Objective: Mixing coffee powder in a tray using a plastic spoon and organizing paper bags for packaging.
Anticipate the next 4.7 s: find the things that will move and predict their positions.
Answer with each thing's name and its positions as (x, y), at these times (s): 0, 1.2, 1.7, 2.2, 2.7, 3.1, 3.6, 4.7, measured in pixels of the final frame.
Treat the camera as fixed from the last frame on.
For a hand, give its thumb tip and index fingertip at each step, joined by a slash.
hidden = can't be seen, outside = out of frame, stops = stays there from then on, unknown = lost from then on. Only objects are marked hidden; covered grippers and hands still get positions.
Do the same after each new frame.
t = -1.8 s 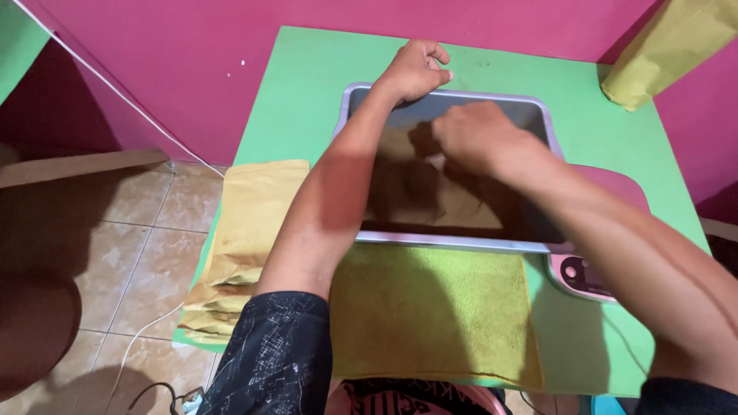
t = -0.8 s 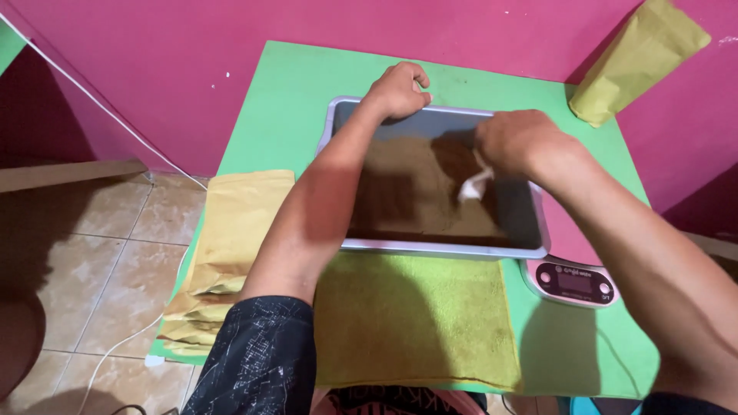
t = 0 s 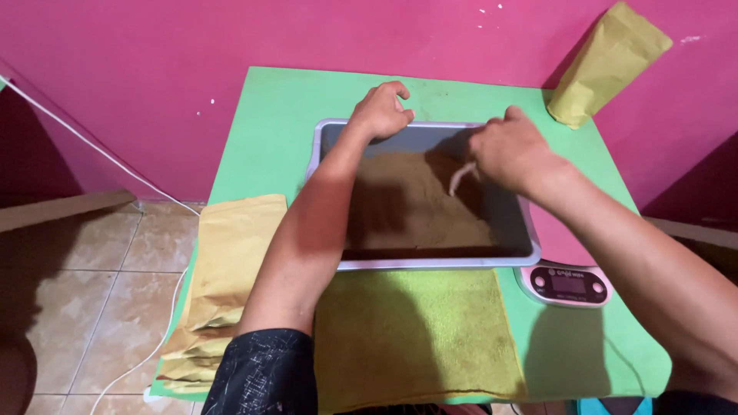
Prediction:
white plastic spoon: (465, 172) (429, 174) (416, 190) (445, 196) (470, 164) (480, 161) (474, 202) hidden
left hand: (414, 116)/(407, 99) (413, 114)/(414, 100) (409, 111)/(417, 106) (400, 112)/(411, 108) (400, 111)/(413, 110) (400, 110)/(411, 109) (420, 114)/(411, 122) (427, 116)/(412, 108)
right hand: (480, 158)/(484, 167) (447, 167)/(451, 179) (428, 187)/(437, 194) (457, 177)/(461, 188) (479, 154)/(483, 163) (490, 146)/(492, 156) (483, 170)/(482, 182) (474, 165)/(475, 169)

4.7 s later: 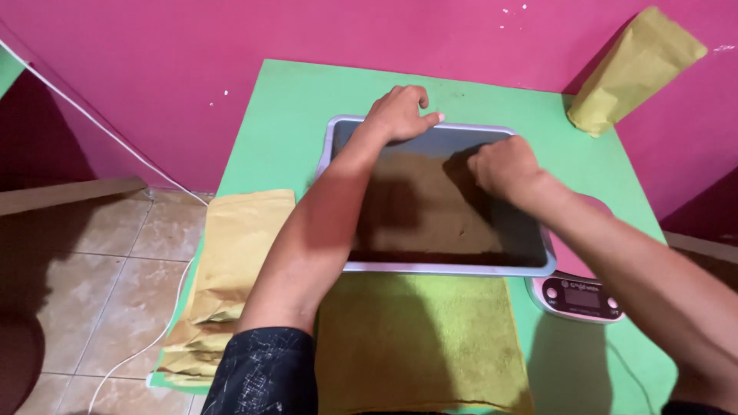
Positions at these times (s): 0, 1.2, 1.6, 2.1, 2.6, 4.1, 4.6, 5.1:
white plastic spoon: hidden (465, 226) (448, 224) (391, 234) (386, 217) (535, 290) stops
left hand: (440, 119)/(425, 110) (443, 119)/(406, 108) (437, 88)/(405, 92) (434, 62)/(415, 77) (393, 111)/(370, 104) (342, 168)/(353, 176) (488, 120)/(478, 102) (515, 119)/(492, 68)
right hand: (485, 170)/(486, 175) (489, 209)/(477, 230) (458, 215)/(459, 225) (408, 221)/(397, 229) (405, 199)/(397, 213) (495, 196)/(510, 191) (529, 147)/(515, 88) (531, 83)/(505, 98)

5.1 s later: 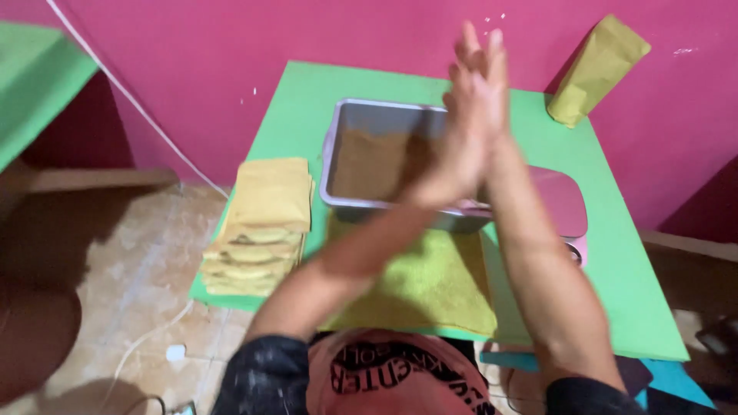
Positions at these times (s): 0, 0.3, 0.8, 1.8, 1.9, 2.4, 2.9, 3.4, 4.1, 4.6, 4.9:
stack of flat yellow paper bags: (263, 226) (263, 226) (263, 226) (263, 226) (263, 226) (260, 223) (259, 218) (204, 233) (426, 261) (419, 262) (415, 261)
left hand: (473, 75)/(458, 40) (456, 70)/(449, 48) (280, 125)/(290, 133) (199, 193)/(196, 201) (218, 194)/(210, 207) (240, 215)/(218, 228) (254, 221)/(246, 221) (187, 254)/(160, 252) (391, 261)/(412, 247) (375, 280)/(333, 190) (376, 288)/(323, 199)
right hand: (484, 49)/(469, 63) (495, 80)/(462, 66) (531, 157)/(467, 134) (311, 226)/(309, 210) (290, 223)/(297, 199) (273, 234)/(294, 217) (269, 245)/(289, 225) (298, 256)/(304, 200) (459, 288)/(471, 257) (454, 290)/(470, 250) (443, 291)/(470, 242)

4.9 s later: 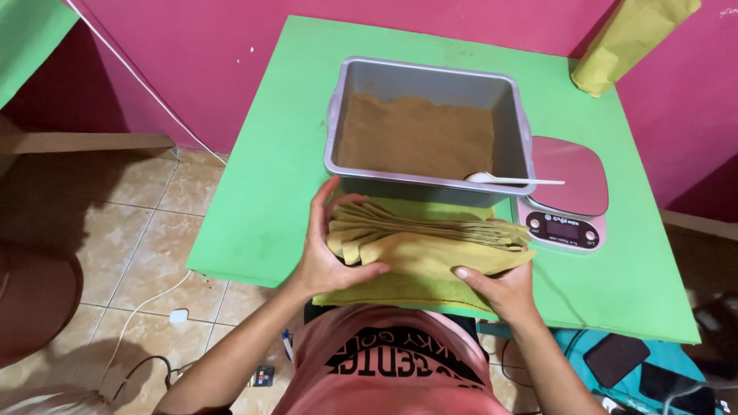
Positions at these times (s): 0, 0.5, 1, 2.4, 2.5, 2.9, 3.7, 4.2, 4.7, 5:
stack of flat yellow paper bags: (429, 242) (438, 242) (445, 245) (454, 248) (451, 249) (439, 236) (432, 268) (374, 256) (205, 186) (184, 119)
left hand: (389, 270)/(333, 174) (398, 275)/(377, 206) (374, 234)/(368, 211) (362, 218)/(393, 230) (368, 233)/(387, 222) (371, 243)/(366, 211) (363, 227)/(400, 246) (284, 214)/(339, 226) (61, 219)/(122, 172) (53, 174)/(111, 133)
right hand: (457, 273)/(485, 223) (457, 268)/(475, 229) (471, 256)/(488, 242) (559, 219)/(521, 228) (564, 222)/(521, 228) (518, 249)/(516, 220) (476, 268)/(486, 260) (403, 236)/(422, 221) (224, 149)/(194, 75) (254, 127)/(248, 64)

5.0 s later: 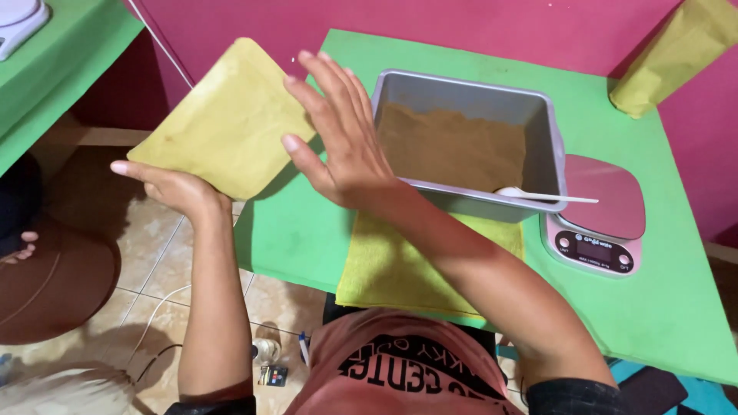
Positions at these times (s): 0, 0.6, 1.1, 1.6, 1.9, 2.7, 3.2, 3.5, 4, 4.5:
stack of flat yellow paper bags: (231, 123) (276, 84) (273, 136) (265, 127) (288, 113) (311, 156) stops
left hand: (116, 166)/(166, 132) (183, 115)/(224, 121) (193, 135)/(227, 142) (190, 175)/(219, 180) (240, 143)/(258, 154) (289, 188)/(289, 194) (252, 130)/(261, 141) (289, 120)/(293, 126) (293, 137)/(292, 125) (278, 112)/(284, 102)
right hand: (294, 134)/(293, 77) (250, 169)/(249, 128) (260, 96)/(294, 101) (256, 88)/(281, 96) (259, 133)/(270, 94) (294, 166)/(306, 159) (295, 166)/(305, 164) (297, 161)/(310, 152) (299, 165)/(308, 160) (294, 152)/(287, 137)

